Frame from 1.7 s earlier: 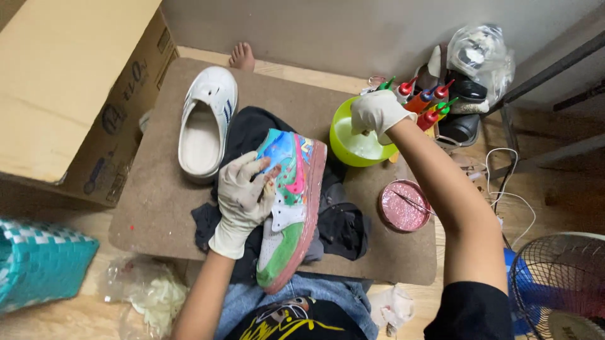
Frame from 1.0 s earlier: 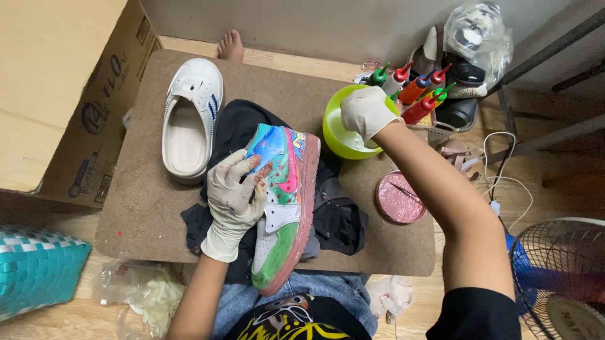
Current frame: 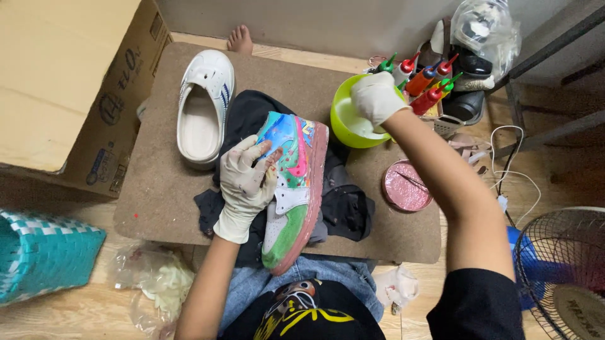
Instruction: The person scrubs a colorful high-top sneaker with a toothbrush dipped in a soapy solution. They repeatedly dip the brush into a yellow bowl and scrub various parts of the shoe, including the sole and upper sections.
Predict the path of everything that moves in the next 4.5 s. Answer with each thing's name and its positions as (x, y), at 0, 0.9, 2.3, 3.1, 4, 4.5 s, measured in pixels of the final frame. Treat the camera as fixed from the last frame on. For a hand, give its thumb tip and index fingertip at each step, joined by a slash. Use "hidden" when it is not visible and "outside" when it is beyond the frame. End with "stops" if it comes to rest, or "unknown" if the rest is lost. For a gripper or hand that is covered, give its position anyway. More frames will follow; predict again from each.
white toothbrush: hidden (393, 134) (389, 128) (391, 122) (341, 170) (338, 187)
left hand: (272, 166)/(278, 150) (270, 166)/(277, 152) (271, 167)/(278, 151) (271, 166)/(277, 151) (269, 166)/(273, 154) (270, 169)/(267, 158)
right hand: (362, 102)/(365, 100) (401, 149)/(406, 138) (395, 149)/(395, 145) (398, 131)/(406, 138) (354, 172)/(356, 176) (346, 182)/(348, 185)

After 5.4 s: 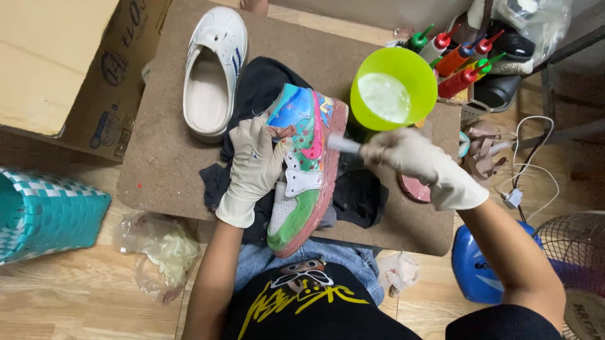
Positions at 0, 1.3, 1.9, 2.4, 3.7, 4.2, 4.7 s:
colorful painted sneaker: (305, 162) (301, 172) (291, 169) (282, 165) (244, 156) (257, 147) (258, 152)
white toothbrush: (354, 147) (342, 184) (332, 179) (317, 173) (339, 114) (336, 119) (361, 111)
left hand: (289, 143)/(280, 129) (291, 118)/(278, 125) (250, 120)/(260, 134) (232, 119)/(242, 133) (180, 133)/(192, 129) (208, 98)/(206, 97) (223, 78)/(230, 100)
right hand: (363, 158)/(374, 166) (355, 186)/(361, 192) (345, 185)/(348, 182) (332, 178)/(340, 163) (354, 126)/(360, 115) (353, 128)/(355, 123) (380, 123)/(377, 120)

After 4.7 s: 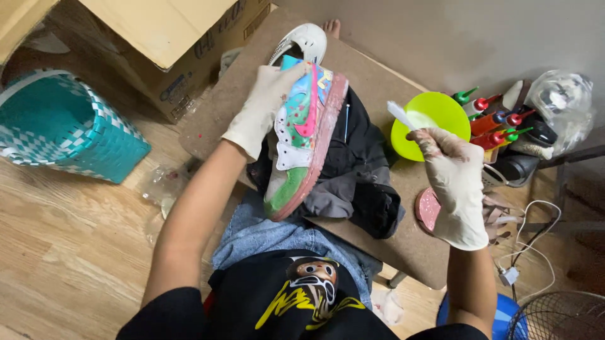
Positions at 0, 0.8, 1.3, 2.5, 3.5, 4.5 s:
colorful painted sneaker: (304, 134) (306, 115) (309, 116) (313, 121) stops
white toothbrush: (406, 121) (349, 123) (348, 90) (341, 114) (337, 121) (348, 110)
left hand: (303, 63)/(298, 84) (278, 55)/(295, 58) (286, 56)/(300, 57) (295, 61)/(304, 57) (292, 62)/(300, 55) (291, 58)/(304, 59)
right hand: (420, 135)/(417, 133) (368, 126)/(371, 123) (365, 104)/(369, 105) (362, 116)/(361, 115) (352, 122)/(364, 121) (361, 120)/(373, 116)

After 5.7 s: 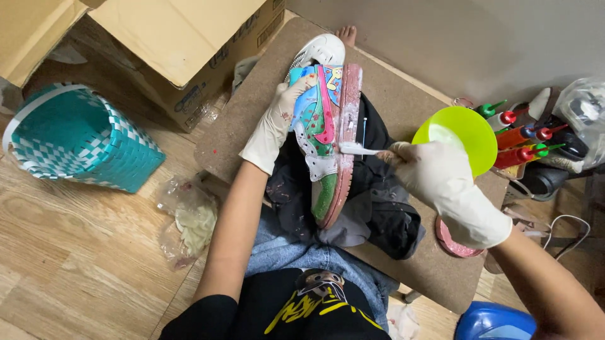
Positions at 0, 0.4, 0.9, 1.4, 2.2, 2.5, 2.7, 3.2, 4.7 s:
white toothbrush: (366, 151) (368, 134) (371, 117) (368, 104) (368, 145) (371, 97) (373, 98) (370, 106) (383, 163)
left hand: (310, 78)/(322, 79) (309, 78)/(321, 77) (310, 77)/(323, 74) (311, 80)/(323, 77) (310, 79)/(321, 71) (313, 78)/(324, 69) (312, 80)/(319, 66) (311, 80)/(323, 75) (311, 77)/(324, 80)
right hand: (383, 155)/(395, 149) (386, 140)/(398, 139) (387, 124)/(400, 128) (384, 116)/(396, 117) (384, 150)/(397, 151) (386, 103)/(400, 108) (385, 104)/(394, 109) (383, 115)/(393, 117) (403, 182)/(394, 169)

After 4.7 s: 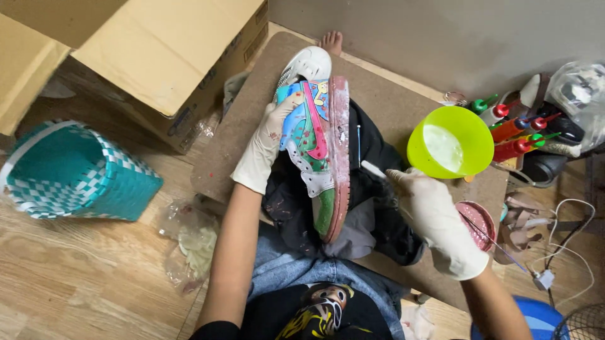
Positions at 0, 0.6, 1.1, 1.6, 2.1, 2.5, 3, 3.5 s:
colorful painted sneaker: (320, 152) (320, 153) (318, 154) (317, 152) (317, 156) (318, 155) (304, 152) (310, 152)
white toothbrush: (379, 173) (385, 180) (363, 144) (361, 136) (352, 144) (363, 146) (399, 161) (477, 163)
left hand: (297, 95)/(310, 96) (297, 97)/(310, 97) (294, 97)/(308, 96) (294, 97)/(307, 94) (294, 98)/(307, 97) (294, 97)/(305, 97) (283, 98)/(291, 96) (287, 99)/(298, 95)
right hand: (401, 191)/(391, 177) (393, 193)/(393, 196) (373, 155)/(375, 147) (376, 143)/(377, 135) (374, 143)/(367, 141) (388, 155)/(377, 150) (405, 184)/(401, 170) (491, 186)/(484, 171)

